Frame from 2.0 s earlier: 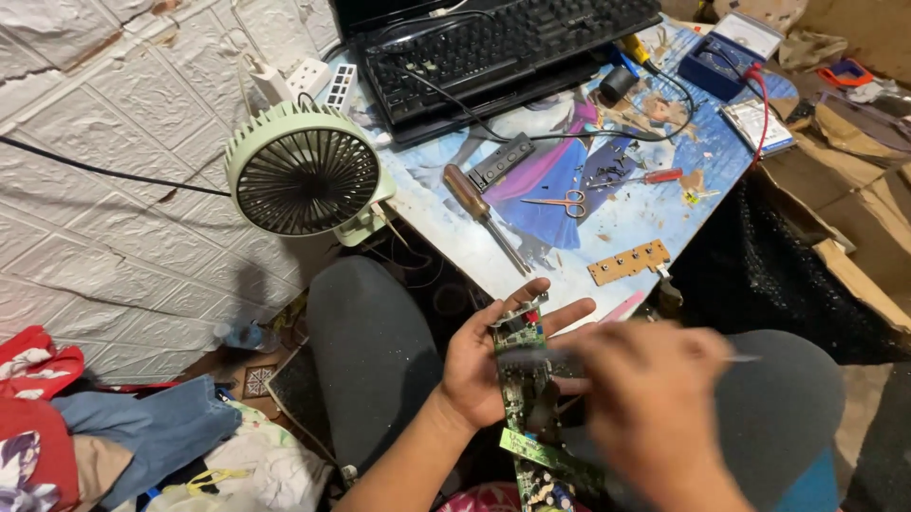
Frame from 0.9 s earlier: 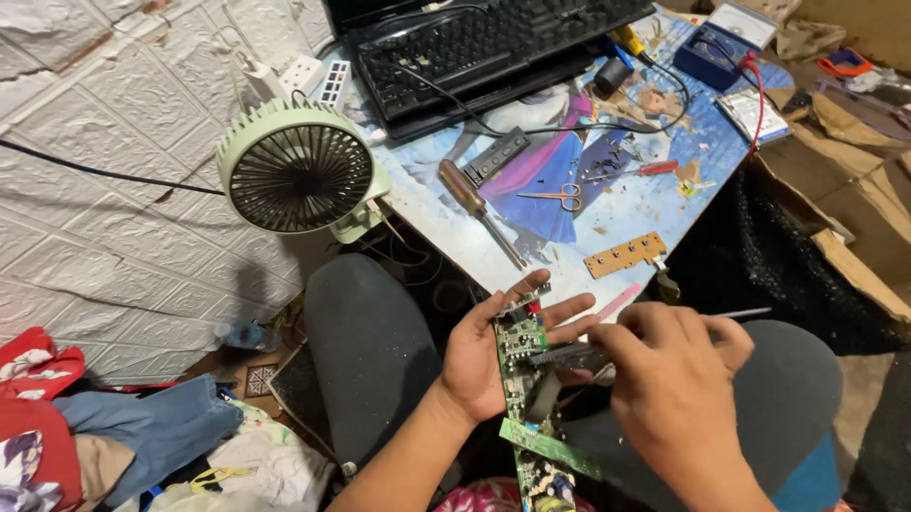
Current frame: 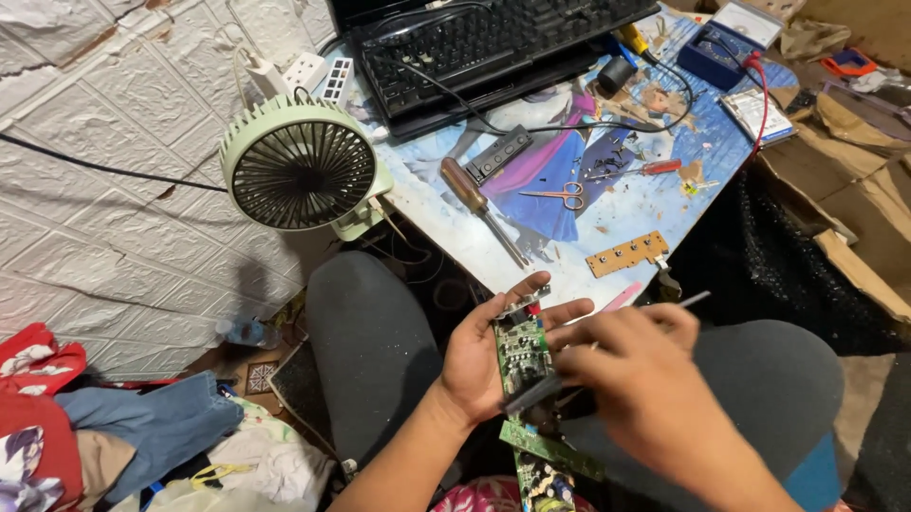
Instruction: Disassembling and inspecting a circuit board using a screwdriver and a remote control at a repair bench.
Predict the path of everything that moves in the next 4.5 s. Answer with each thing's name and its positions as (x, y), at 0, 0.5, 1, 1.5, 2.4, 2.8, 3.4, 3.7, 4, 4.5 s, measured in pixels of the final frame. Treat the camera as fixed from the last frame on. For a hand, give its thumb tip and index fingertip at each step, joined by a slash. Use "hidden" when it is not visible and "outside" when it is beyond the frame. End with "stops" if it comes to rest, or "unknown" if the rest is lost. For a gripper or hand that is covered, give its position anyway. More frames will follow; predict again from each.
long green circuit board: (532, 402) (526, 411) (526, 412) (531, 411) (528, 411) (535, 413) (541, 413) (535, 400) (537, 398) (536, 381)
black comb brush: (569, 373) (602, 460) (639, 425) (642, 414) (652, 396) (583, 425) (607, 417) (638, 431) (658, 409) (610, 412)
narrow green board on ribbon cable: (549, 449) (542, 453) (555, 441) (551, 444) (603, 373) (608, 368) (612, 375) (611, 354) (606, 355) (601, 343)
left hand: (508, 293)/(547, 278) (465, 310)/(524, 266) (482, 344)/(575, 345) (488, 341)/(582, 343) (477, 335)/(536, 308) (493, 339)/(551, 316) (508, 332)/(575, 325) (492, 324)/(552, 308) (488, 316)/(545, 292) (486, 296)/(542, 271)
right hand: (583, 369)/(560, 366) (588, 459)/(578, 436) (595, 444)/(589, 437) (579, 445)/(595, 434) (651, 403)/(597, 428) (590, 424)/(579, 408) (653, 435)/(604, 405) (653, 443)/(617, 417) (684, 447)/(629, 402) (645, 424)/(598, 406)

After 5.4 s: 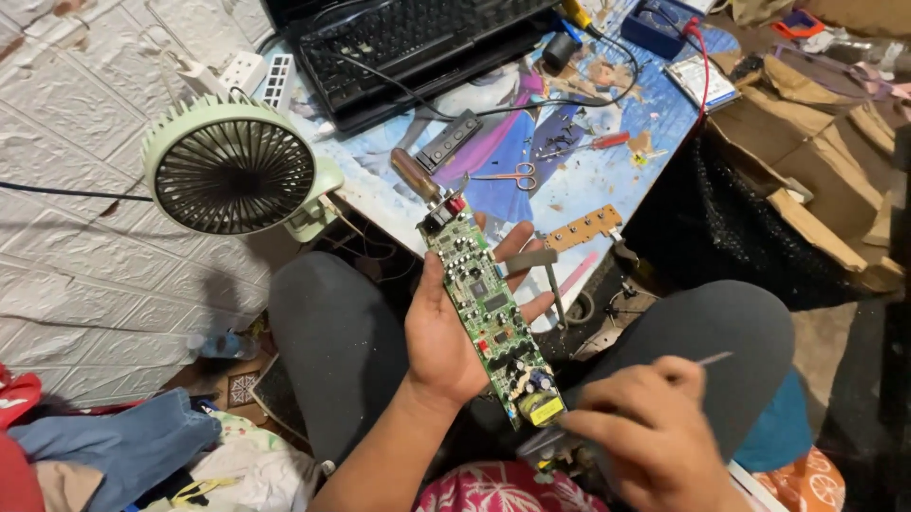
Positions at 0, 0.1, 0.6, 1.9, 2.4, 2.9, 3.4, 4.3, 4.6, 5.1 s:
long green circuit board: (497, 327) (495, 327) (493, 325) (492, 314) (496, 315) (499, 313) (495, 301) (490, 298) stops
black comb brush: (584, 424) (615, 397) (570, 414) (590, 404) (632, 375) (606, 413) (603, 432) (633, 412) (623, 414) (661, 358)
narrow green board on ribbon cable: (555, 289) (552, 279) (552, 281) (527, 272) (551, 253) (543, 272) (522, 260) (509, 258) (517, 261) (521, 255)
left hand: (430, 252)/(491, 221) (426, 254)/(479, 216) (421, 253)/(484, 218) (418, 250)/(502, 217) (421, 244)/(503, 213) (424, 244)/(512, 218) (405, 251)/(486, 210) (395, 256)/(471, 210) stops
right hand: (622, 443)/(573, 414) (647, 415)/(599, 396) (608, 407)/(577, 403) (619, 393)/(587, 386) (661, 394)/(611, 391) (642, 437)/(595, 416) (619, 446)/(586, 430) (656, 417)/(615, 421) (640, 420)/(602, 416) (705, 358)/(650, 364)

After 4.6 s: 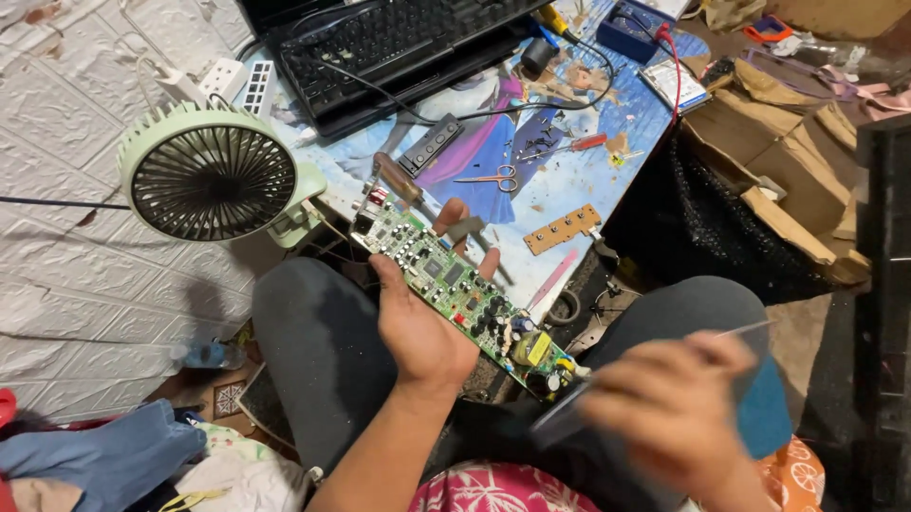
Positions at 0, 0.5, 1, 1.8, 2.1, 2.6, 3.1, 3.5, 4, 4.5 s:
long green circuit board: (468, 299) (464, 294) (464, 296) (453, 297) (445, 285) (438, 288) (348, 334) (345, 347) (345, 338) (364, 310)
black comb brush: (591, 401) (628, 346) (613, 372) (693, 340) (594, 487) (576, 464) (576, 464) (576, 464) hidden hidden
narrow green board on ribbon cable: (492, 259) (497, 253) (496, 263) (494, 264) (479, 236) (460, 240) (390, 279) (400, 309) (390, 288) (411, 252)
brown-handled screwdriver: (413, 196) (413, 196) (413, 196) (413, 196) (413, 196) (413, 196) (413, 196) (413, 196) (397, 164) (409, 121)
orange button board: (562, 229) (562, 229) (562, 229) (562, 229) (562, 229) (562, 229) (562, 229) (562, 229) (577, 168) (578, 114)
black plastic button panel: (430, 145) (430, 145) (430, 145) (430, 145) (430, 145) (430, 145) (430, 145) (430, 145) (429, 138) (436, 109)
small red screwdriver: (584, 144) (584, 144) (584, 144) (584, 144) (584, 144) (584, 144) (584, 144) (584, 144) (584, 144) (576, 99)
left hand: (373, 254)/(452, 209) (374, 253)/(452, 211) (375, 247)/(456, 206) (362, 250)/(431, 200) (352, 236)/(424, 189) (341, 237)/(408, 182) (253, 275)/(301, 220) (253, 293)/(301, 243) (260, 286)/(306, 242) (287, 259)/(336, 223)
right hand: (614, 410)/(580, 408) (676, 348)/(625, 356) (642, 366)/(608, 371) (702, 366)/(679, 335) (613, 481)/(614, 452) (581, 440)/(589, 399) (547, 349)/(542, 299) (488, 312)/(449, 280) (474, 216)/(442, 196) (481, 155)/(452, 143)

